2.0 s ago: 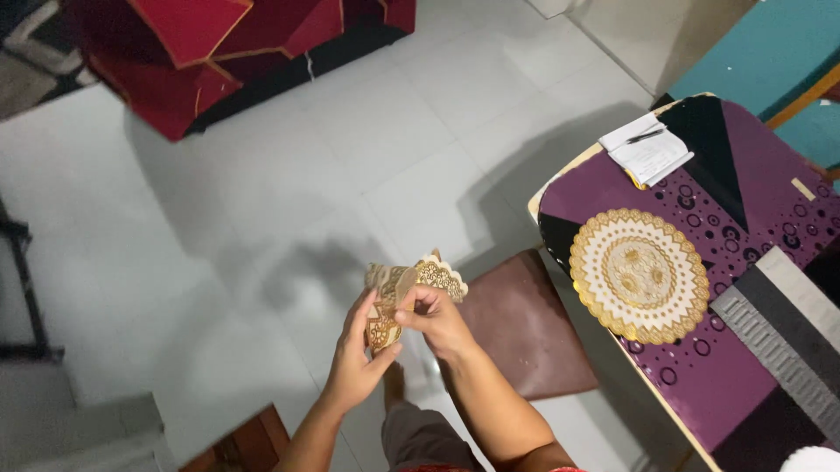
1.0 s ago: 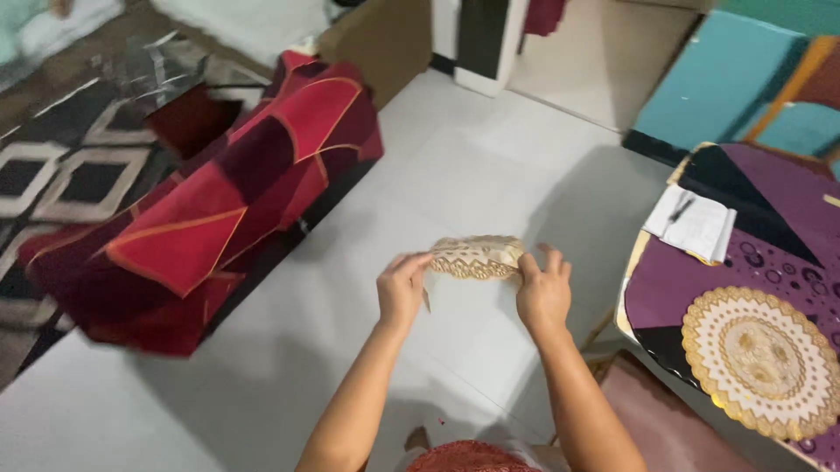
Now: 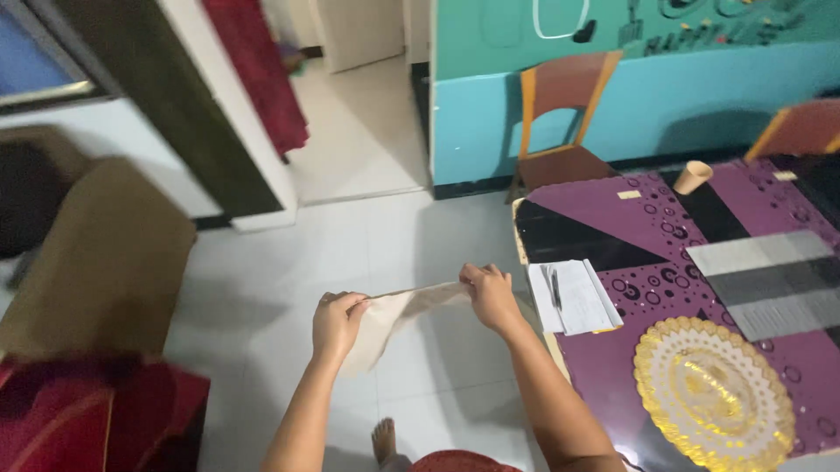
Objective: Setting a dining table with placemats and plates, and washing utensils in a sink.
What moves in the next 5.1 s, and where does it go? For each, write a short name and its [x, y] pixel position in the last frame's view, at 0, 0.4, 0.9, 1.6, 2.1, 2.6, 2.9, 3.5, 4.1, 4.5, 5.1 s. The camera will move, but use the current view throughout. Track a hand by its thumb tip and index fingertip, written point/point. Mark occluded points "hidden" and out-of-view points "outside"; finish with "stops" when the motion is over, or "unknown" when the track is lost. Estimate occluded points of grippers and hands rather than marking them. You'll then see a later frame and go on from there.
round gold lace placemat: [400, 315] [456, 227] [573, 171] [638, 172] [633, 195] [637, 199] [639, 199] [639, 203] [640, 205] stops
left hand: [367, 303]/[366, 299] [427, 190]/[425, 190] [554, 125]/[556, 124] [587, 166]/[595, 164] [575, 184]/[596, 183] [580, 188]/[603, 187] [581, 188]/[604, 188] [582, 188]/[605, 189] [582, 190]/[606, 191] [592, 204]/[614, 201] [603, 227]/[627, 219]
right hand: [470, 282]/[464, 281] [503, 217]/[504, 214] [619, 165]/[620, 163] [626, 195]/[630, 193] [613, 224]/[612, 225] [617, 223]/[619, 228] [611, 216]/[631, 216] [611, 220]/[631, 220] [605, 219]/[629, 225] [627, 245]/[643, 253] [664, 312]/[691, 331]

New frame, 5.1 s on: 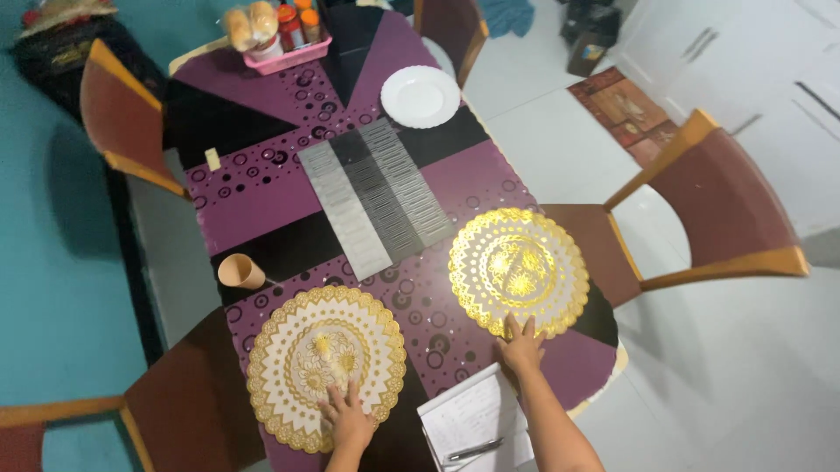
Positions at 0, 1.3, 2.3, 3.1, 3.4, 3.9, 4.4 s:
open notebook with pen: [475, 425] [473, 437] [464, 438] [364, 381] [309, 354] [258, 289] [231, 198]
left hand: [374, 413]/[351, 380] [444, 450]/[424, 443] [434, 449]/[412, 441] [323, 392]/[310, 367] [266, 365]/[257, 339] [214, 297]/[214, 281] [191, 206]/[192, 201]
right hand: [496, 342]/[509, 314] [497, 422]/[514, 396] [486, 421]/[505, 396] [389, 366]/[403, 339] [334, 341]/[353, 304] [277, 277]/[295, 242] [255, 195]/[262, 169]

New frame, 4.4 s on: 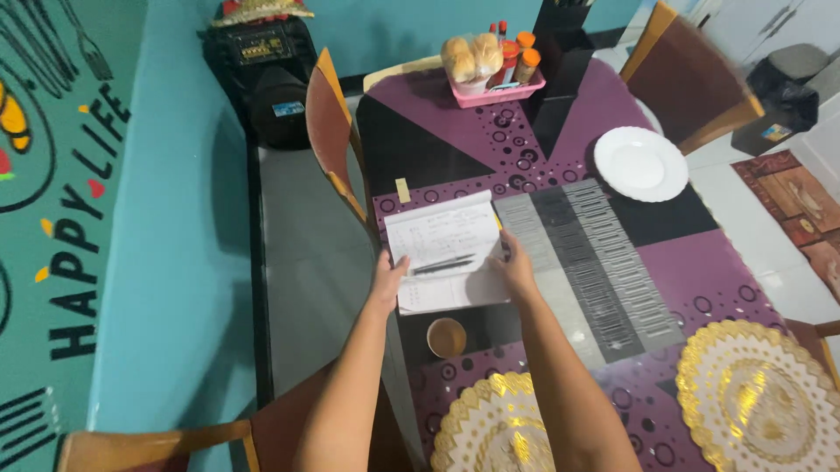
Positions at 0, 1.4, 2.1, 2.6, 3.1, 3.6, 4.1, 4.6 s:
round shiny gold lace placemat: [764, 404] [764, 404] [785, 428] [786, 419] stops
gray striped rectangular placemat: [587, 273] [587, 273] [595, 290] [613, 293] [619, 362] [657, 432] [667, 445] [666, 434]
left hand: [408, 257]/[404, 248] [546, 422]/[548, 392] [601, 380]/[613, 347] [622, 392]/[635, 354] [655, 471]/[661, 436] [622, 456]/[632, 417] [609, 470]/[619, 409] [606, 469]/[621, 419]
right hand: [488, 260]/[501, 231] [590, 378]/[622, 357] [702, 427]/[744, 433] [703, 418]/[742, 421] [710, 426]/[740, 434] outside [675, 462]/[726, 443] [735, 449]/[782, 468]

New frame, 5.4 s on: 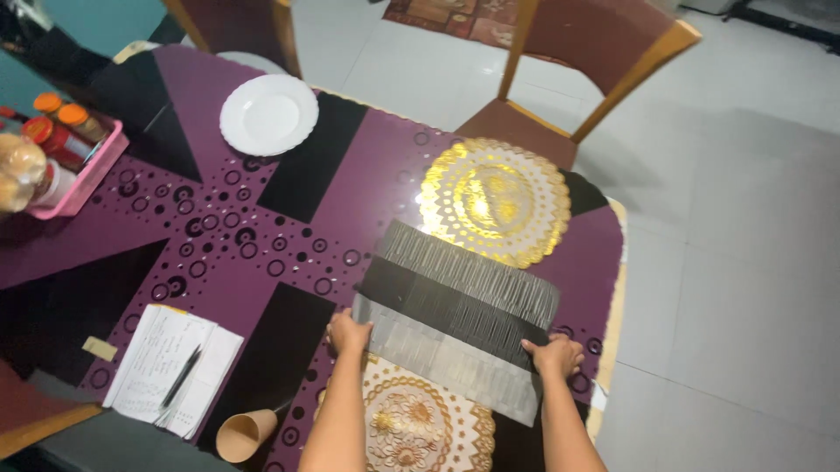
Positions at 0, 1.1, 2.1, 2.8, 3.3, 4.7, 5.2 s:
round shiny gold lace placemat: [493, 202] [493, 202] [495, 199] [492, 215] stops
gray striped rectangular placemat: [454, 319] outside [773, 262] [730, 200] [511, 207] [324, 258] [319, 255]
left hand: [374, 323]/[353, 308] [724, 467]/[698, 426] [576, 258]/[551, 235] [565, 275]/[537, 257] [517, 310]/[530, 300] [375, 332]/[357, 342] [373, 338]/[351, 342]
right hand: [527, 343]/[559, 338] outside [808, 265]/[790, 257] [766, 183]/[749, 180] [587, 149]/[566, 143] [403, 279]/[403, 270] [411, 297]/[388, 281]

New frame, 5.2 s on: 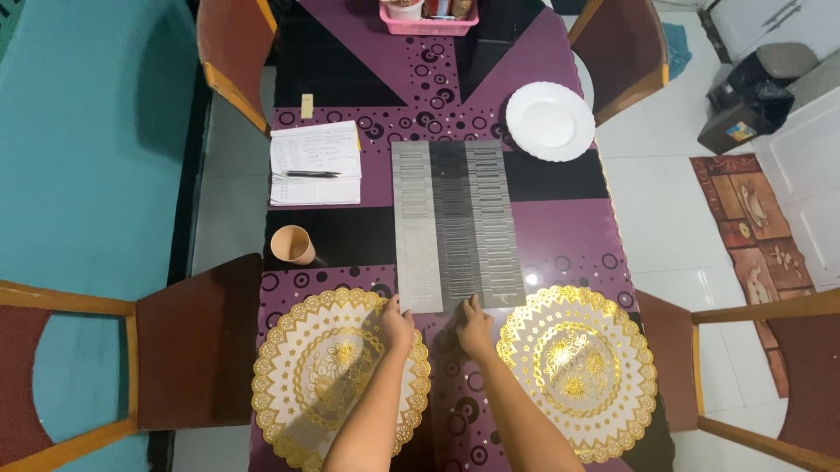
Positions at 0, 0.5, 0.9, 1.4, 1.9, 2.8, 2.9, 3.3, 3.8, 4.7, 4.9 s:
left hand: [409, 312]/[397, 294] [462, 357]/[458, 319] [463, 324]/[461, 294] [464, 323]/[459, 295] [623, 407]/[604, 383] outside outside outside outside [784, 142]/[767, 143] [739, 172]/[720, 173]
right hand: [461, 329]/[465, 299] [503, 350]/[520, 325] [514, 371]/[539, 345] [518, 370]/[542, 345] [627, 421]/[642, 393] outside outside outside outside outside/[836, 48] [775, 57]/[757, 60]

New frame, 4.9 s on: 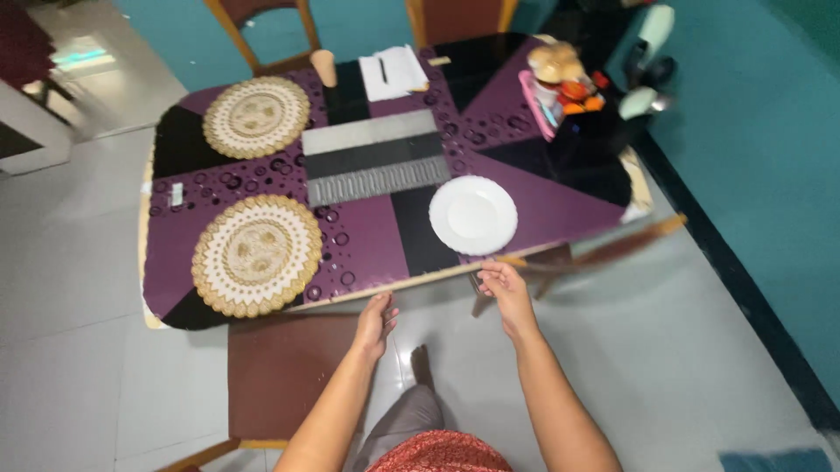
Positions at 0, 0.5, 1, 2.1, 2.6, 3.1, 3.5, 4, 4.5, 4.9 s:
white plate: [472, 215] [473, 220] [479, 232] [244, 249] [236, 248] [219, 228] [221, 140] [225, 103] [223, 92] [227, 90]
white plate: hidden hidden [482, 248] [273, 264] [274, 266] [252, 255] [243, 262] stops
left hand: [387, 294]/[392, 290] [427, 238]/[426, 242] [439, 232]/[438, 234] [218, 286]/[208, 286] [217, 284]/[213, 287] [191, 257]/[169, 262] [203, 185]/[196, 185] [231, 165]/[225, 164] [240, 170]/[235, 169] [245, 178]/[241, 177]
right hand: [486, 275]/[483, 265] [486, 213]/[492, 206] [509, 221]/[519, 216] [268, 221]/[272, 209] [267, 223]/[268, 210] [260, 205]/[263, 200] [261, 147]/[266, 141] [259, 123]/[267, 117] [263, 114]/[267, 109] [283, 153]/[285, 155]

